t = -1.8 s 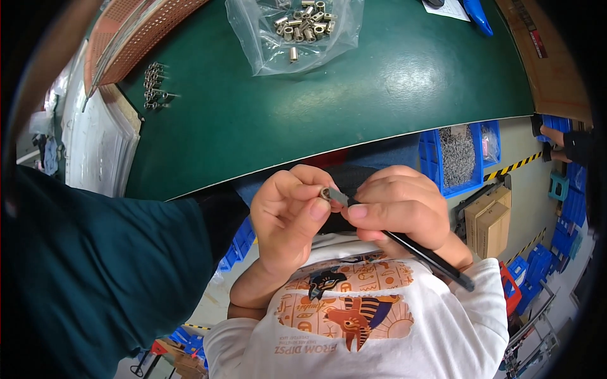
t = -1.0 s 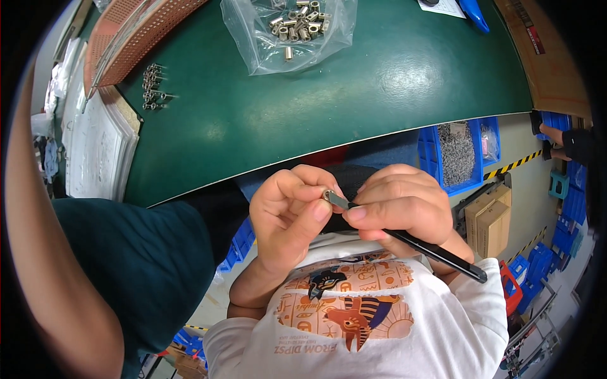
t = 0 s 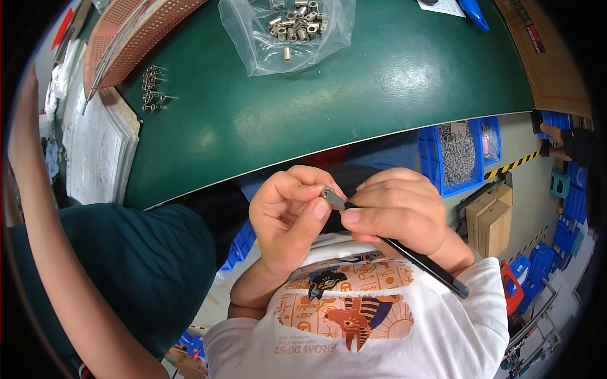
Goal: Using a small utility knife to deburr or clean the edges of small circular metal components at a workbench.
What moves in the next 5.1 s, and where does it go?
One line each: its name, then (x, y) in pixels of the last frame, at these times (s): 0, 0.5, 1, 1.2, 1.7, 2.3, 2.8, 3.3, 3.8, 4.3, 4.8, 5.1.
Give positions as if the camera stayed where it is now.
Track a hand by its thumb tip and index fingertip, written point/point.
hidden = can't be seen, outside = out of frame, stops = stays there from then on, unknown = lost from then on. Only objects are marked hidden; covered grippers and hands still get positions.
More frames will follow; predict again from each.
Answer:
black utility knife: (400, 247) (403, 245) (410, 221) (409, 211) (415, 201) (405, 201) (391, 201) (448, 56) (426, 25) stops
small metal sleeve: (326, 192) (327, 196) (345, 194) (358, 194) (370, 192) (355, 186) (330, 182) (145, 165) (166, 103) stops
zip bag with pink label: hidden (204, 129) (204, 129) (204, 129) (204, 129) (204, 129) (204, 129) (204, 129) (212, 135) (202, 158) (147, 75) (126, 79)
left hand: (322, 205)/(314, 194) (323, 207)/(315, 196) (341, 208)/(331, 195) (356, 203)/(351, 190) (371, 202)/(356, 185) (352, 194)/(345, 173) (336, 197)/(321, 181) (153, 161)/(146, 156) (167, 149)/(175, 139) (197, 165)/(189, 146) (174, 81)/(167, 10) (134, 73)/(122, 41)
right hand: (344, 235)/(347, 216) (348, 238)/(351, 218) (357, 198)/(357, 178) (363, 196)/(372, 183) (370, 193)/(374, 173) (361, 186)/(365, 171) (345, 179)/(346, 169) (457, 39)/(437, 3) (264, 176)/(222, 136) (206, 181)/(174, 114) (151, 136)/(132, 15) (232, 60)/(214, 37)

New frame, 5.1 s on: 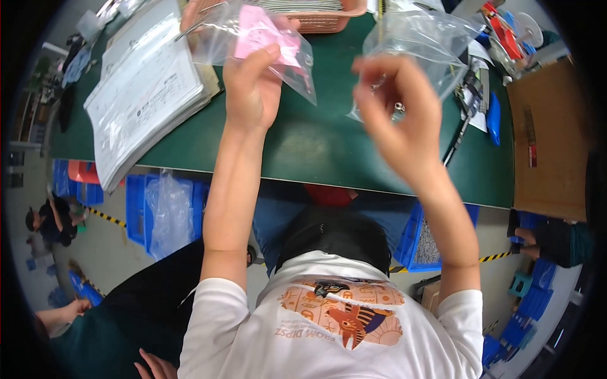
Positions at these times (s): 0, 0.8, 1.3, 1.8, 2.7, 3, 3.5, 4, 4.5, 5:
zip bag with pink label: (261, 43) (374, 125) (389, 92) (408, 57) (368, 67) (366, 68) (342, 61) (364, 38) (326, 34) (348, 55)
large clear plastic bag: (417, 52) (433, 68) (443, 73) (440, 75) (477, 91) (477, 91) (477, 91) (477, 91) (424, 75) (421, 92)
handful of metal sleeves: (396, 107) (389, 97) (399, 89) (407, 82) (405, 39) (392, 29) (343, 102) (358, 95) (327, 79) (334, 93)
small metal sleeve: hidden hidden hidden hidden hidden hidden (409, 69) (402, 86) (398, 96) (344, 21)
left hand: (278, 45)/(273, 10) (372, 140)/(365, 109) (405, 76)/(406, 70) (421, 36)/(423, 40) (386, 81)/(359, 52) (386, 84)/(357, 49) (336, 39)/(359, 21) outside outside (365, 47)/(381, 27)
right hand: (360, 96)/(362, 73) (372, 118)/(398, 90) (390, 86)/(400, 79) (421, 57)/(398, 50) (432, 14)/(411, 13) (418, 10)/(396, 13) (447, 43)/(418, 17) (391, 89)/(378, 83) (407, 103)/(403, 92) (362, 8)/outside

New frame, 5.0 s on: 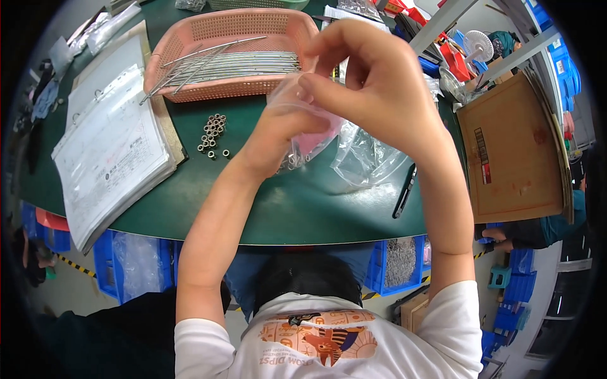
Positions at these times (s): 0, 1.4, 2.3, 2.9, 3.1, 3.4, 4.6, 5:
zip bag with pink label: (305, 123) (318, 87) (292, 82) (347, 125) (351, 121) (347, 137) (359, 161) (311, 153)
large clear plastic bag: (375, 152) (375, 152) (378, 127) (435, 29) (383, 64) stops
handful of metal sleeves: (294, 161) (325, 136) (304, 127) (340, 165) (340, 160) (336, 167) (349, 188) (280, 198)
left hand: (322, 114)/(337, 88) (323, 110)/(321, 93) (288, 96)/(287, 77) (339, 131)/(335, 128) (342, 135)/(330, 126) (341, 136)/(341, 124) (353, 154)/(359, 137) (328, 174)/(306, 149)
right hand: (321, 78)/(318, 54) (355, 98)/(346, 102) (377, 172)/(393, 125) (446, 66)/(457, 29) (407, 88)/(410, 52) (375, 135)/(372, 121) (390, 138)/(397, 130) (386, 131)/(386, 121)

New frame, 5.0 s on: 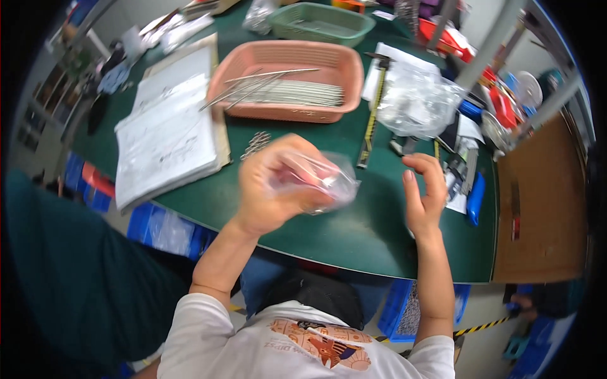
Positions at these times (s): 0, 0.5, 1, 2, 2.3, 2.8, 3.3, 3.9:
black utility knife: (438, 212) (438, 212) (438, 212) (438, 212) (438, 212) (432, 227) (474, 245) (478, 241)
zip bag with pink label: (318, 182) (189, 197) (294, 137) (301, 131) stops
handful of metal sleeves: (296, 219) (214, 211) (308, 168) (302, 156) stops
thin metal pin: hidden hidden (351, 158) (396, 185) hidden hidden hidden hidden
left hand: (327, 201)/(313, 178) (194, 186)/(174, 174) (266, 109)/(279, 95) (266, 136)/(241, 100) (279, 140)/(254, 103) (291, 144)/(269, 107) (289, 159)/(269, 120) (281, 154)/(256, 116)
right hand: (408, 172)/(408, 162) (368, 206)/(369, 187) (433, 242)/(436, 234) (391, 187)/(393, 180) (458, 215)/(457, 212) (425, 229)/(436, 234) (469, 251)/(461, 252) (471, 247)/(477, 230)

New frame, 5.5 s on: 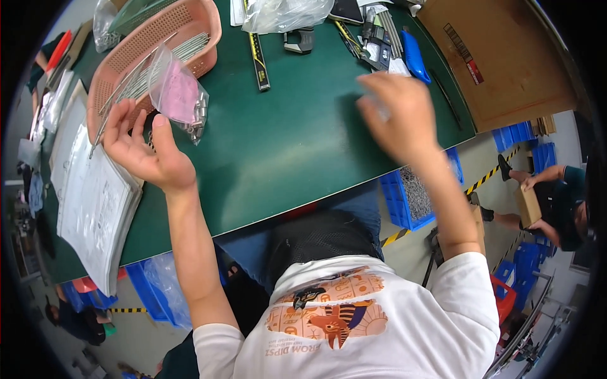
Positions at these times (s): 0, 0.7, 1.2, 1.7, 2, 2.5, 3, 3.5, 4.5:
left hand: (157, 113)/(116, 106) (191, 124)/(142, 100) (425, 220)/(439, 200) (386, 167)/(378, 167) (403, 154)/(417, 173) (452, 211)/(470, 222) (413, 161)/(419, 171) (432, 207)/(432, 192) (378, 219)/(390, 185)
right hand: (367, 102)/(367, 85) (479, 184)/(464, 162) (470, 201)/(443, 171) (479, 218)/(456, 184) (480, 218)/(459, 182) (403, 207)/(408, 174) (469, 224)/(487, 206) (487, 202)/(477, 164) (471, 167)/(457, 167)

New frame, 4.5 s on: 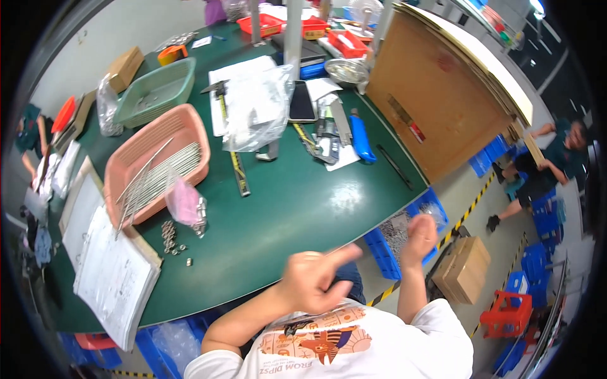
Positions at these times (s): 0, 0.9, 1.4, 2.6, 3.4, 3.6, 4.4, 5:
cluster of upright metal sleeves: (170, 237) (170, 237) (170, 237) (170, 237) hidden hidden (263, 231) hidden
left hand: (341, 281)/(344, 256) (174, 286)/(167, 284) (208, 250)/(167, 249) (198, 246)/(168, 252) (175, 219)/(167, 223) (176, 227)/(170, 230) (271, 234)/(260, 210) (225, 243)/(224, 243)
right hand: (425, 219)/(412, 223) (329, 208)/(313, 193) (333, 211)/(316, 196) (328, 210)/(311, 195) (322, 215)/(308, 198) (322, 215)/(308, 198) (278, 251)/(266, 208) (239, 238)/(241, 231)

